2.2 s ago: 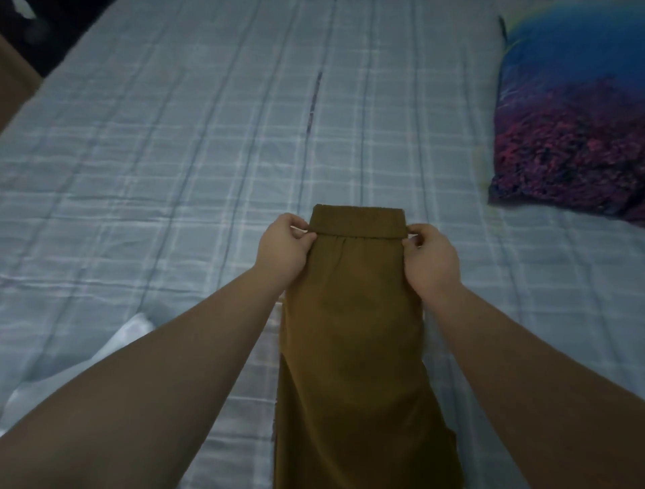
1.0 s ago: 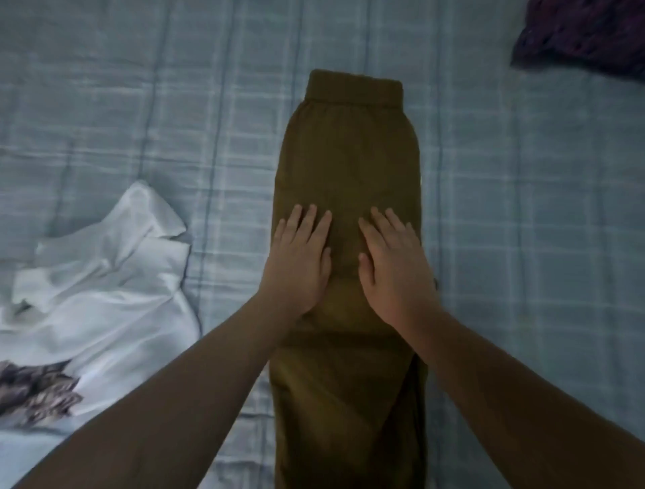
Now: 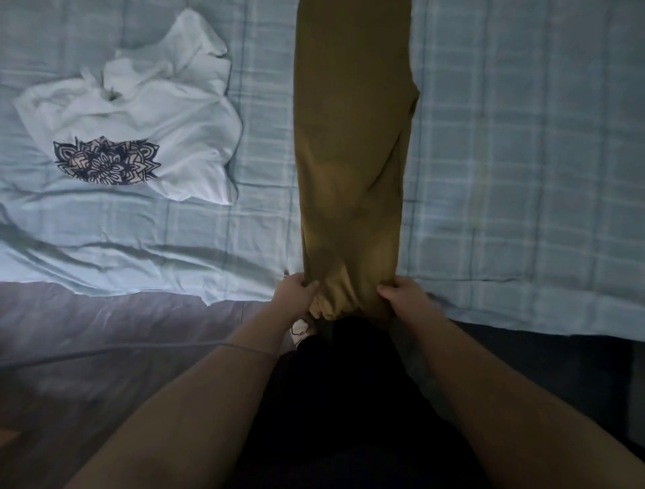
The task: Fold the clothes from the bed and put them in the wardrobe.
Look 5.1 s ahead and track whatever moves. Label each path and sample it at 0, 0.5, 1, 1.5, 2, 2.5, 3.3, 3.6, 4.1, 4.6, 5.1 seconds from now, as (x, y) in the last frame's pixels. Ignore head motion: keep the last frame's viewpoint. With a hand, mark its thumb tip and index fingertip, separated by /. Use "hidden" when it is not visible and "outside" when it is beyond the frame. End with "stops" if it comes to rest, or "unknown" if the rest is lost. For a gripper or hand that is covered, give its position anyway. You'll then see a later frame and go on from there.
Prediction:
olive-brown pants: (353, 121) (350, 135) (351, 142) (349, 150) (352, 93) (363, 26) (356, 43) (355, 36) (356, 29) (354, 54) (354, 54)
left hand: (316, 281)/(314, 288) (320, 311)/(315, 303) (313, 336)/(312, 320) (300, 343)/(292, 306) (260, 242)/(291, 207) outside outside outside outside outside (342, 26)/outside
right hand: (376, 288)/(377, 284) (370, 303)/(370, 301) (370, 323)/(366, 316) (386, 329)/(400, 314) (432, 253)/(403, 219) outside outside outside outside outside (363, 52)/(366, 21)

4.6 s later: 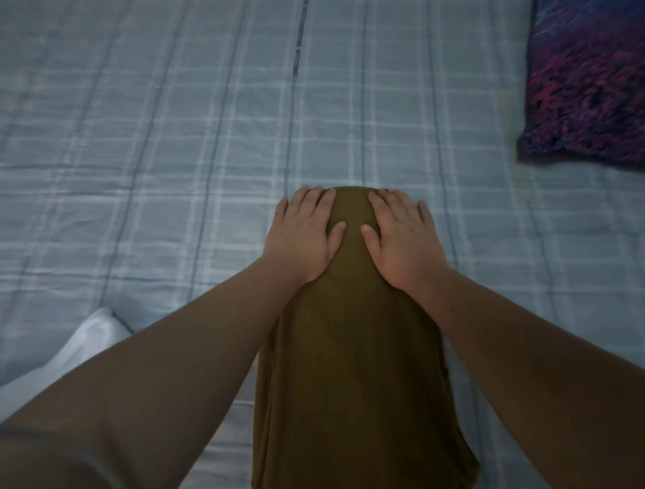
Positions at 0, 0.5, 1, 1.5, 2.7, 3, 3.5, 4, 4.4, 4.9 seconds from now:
olive-brown pants: (356, 338) (356, 338) (356, 338) (356, 338) outside outside (378, 473) (378, 461) stops
left hand: (341, 222)/(329, 192) (334, 367)/(327, 309) outside/(318, 433) outside/(321, 483) outside (278, 456)/(276, 459) (306, 415)/(296, 366) (348, 426)/(339, 373) (351, 433)/(338, 374) outside
right hand: (366, 225)/(375, 195) (376, 427)/(375, 359) outside/(398, 443) outside/(403, 481) outside (505, 441)/(486, 426) (455, 400)/(451, 355) (399, 418)/(399, 367) (401, 425)/(402, 368) outside

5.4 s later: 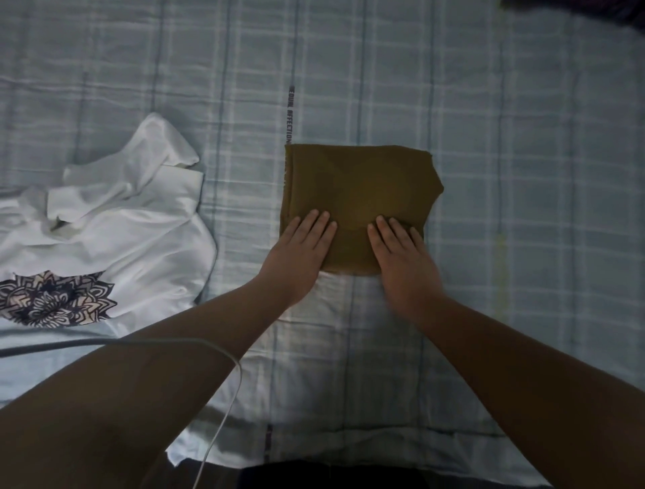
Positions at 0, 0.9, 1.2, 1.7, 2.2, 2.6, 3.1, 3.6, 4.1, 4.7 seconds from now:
olive-brown pants: (357, 209) (360, 270) (357, 253) (355, 247) (359, 247) (359, 247) (362, 249) (365, 258) (370, 263) hidden
left hand: (316, 254)/(331, 219) (313, 280)/(334, 269) (303, 221)/(296, 213) (299, 215)/(296, 201) (335, 261)/(329, 228) (334, 256)/(329, 224) (319, 232)/(296, 240) (314, 236)/(308, 249) (297, 243)/(301, 249) unknown
right hand: (384, 264)/(375, 229) (413, 285)/(395, 272) (419, 229)/(412, 228) (415, 217)/(423, 211) (379, 258)/(388, 227) (385, 250)/(392, 221) (408, 244)/(430, 247) (419, 242)/(415, 254) (447, 237)/(430, 249) unknown

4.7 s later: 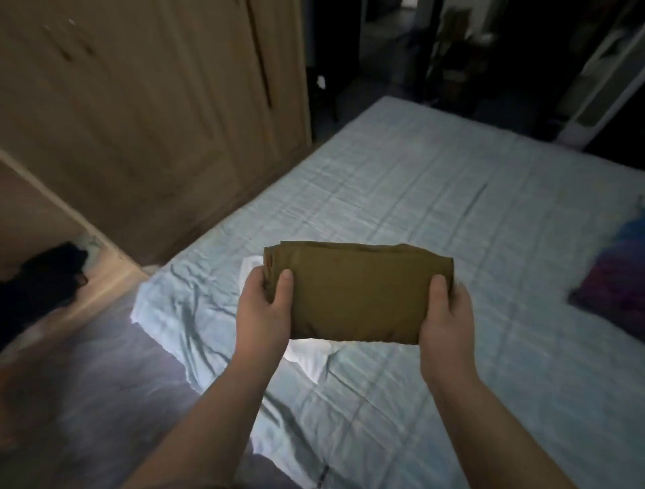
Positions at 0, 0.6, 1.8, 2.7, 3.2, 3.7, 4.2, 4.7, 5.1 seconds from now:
olive-brown pants: (358, 292) outside outside outside outside outside outside hidden hidden
left hand: (287, 270)/(287, 284) outside outside outside outside outside outside outside/(21, 215) (44, 282)/(112, 264)
right hand: (441, 275)/(433, 270) outside outside outside outside outside outside outside/(34, 242) (50, 306)/(107, 299)

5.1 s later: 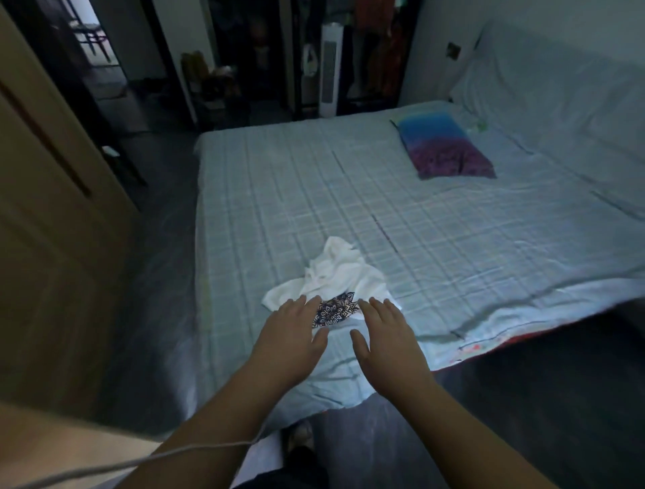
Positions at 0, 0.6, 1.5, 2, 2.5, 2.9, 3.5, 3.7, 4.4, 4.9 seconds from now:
white sweatshirt with mandala print: (335, 284) (335, 284) (328, 281) (336, 273) (342, 264) (343, 257) (354, 246) (373, 247) (520, 194) (554, 189)
left hand: (327, 327)/(316, 298) (312, 271)/(303, 272) (308, 292)/(307, 292) (315, 300)/(313, 297) (311, 289)/(312, 283) (304, 243)/(299, 248) (340, 166)/(334, 179) (373, 152)/(370, 161) (519, 107)/(515, 114) (541, 130)/(537, 131)
right hand: (355, 331)/(360, 302) (341, 264)/(346, 262) (343, 280)/(342, 279) (356, 280)/(362, 278) (368, 278)/(363, 278) (355, 235)/(349, 239) (374, 205)/(369, 203) (408, 216)/(406, 211) (555, 154)/(546, 157) (607, 95)/(596, 103)

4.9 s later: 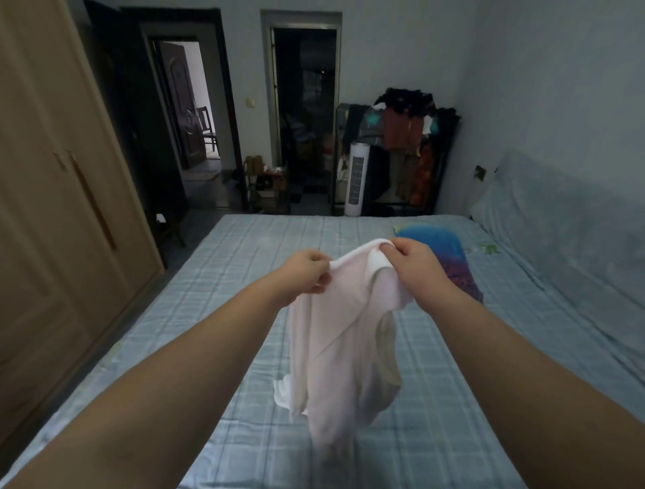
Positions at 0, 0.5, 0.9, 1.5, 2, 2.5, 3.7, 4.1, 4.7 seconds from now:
white sweatshirt with mandala print: (343, 338) (348, 351) (337, 355) (274, 345) (202, 387) (195, 423) (308, 372) (318, 373) (316, 391)
left hand: (325, 267)/(333, 267) (367, 284)/(363, 258) (342, 264)/(343, 264) (236, 244)/(234, 244) (106, 264)/(105, 266) (92, 282)/(100, 287) (256, 283)/(254, 287) (282, 307)/(279, 312) (287, 331)/(284, 327)
right hand: (383, 243)/(376, 249) (359, 251)/(369, 247) (390, 334)/(382, 316) (336, 315)/(335, 324) (327, 256)/(329, 259) (328, 273)/(323, 281) (382, 284)/(384, 291) (362, 309)/(367, 312) (357, 330)/(360, 327)

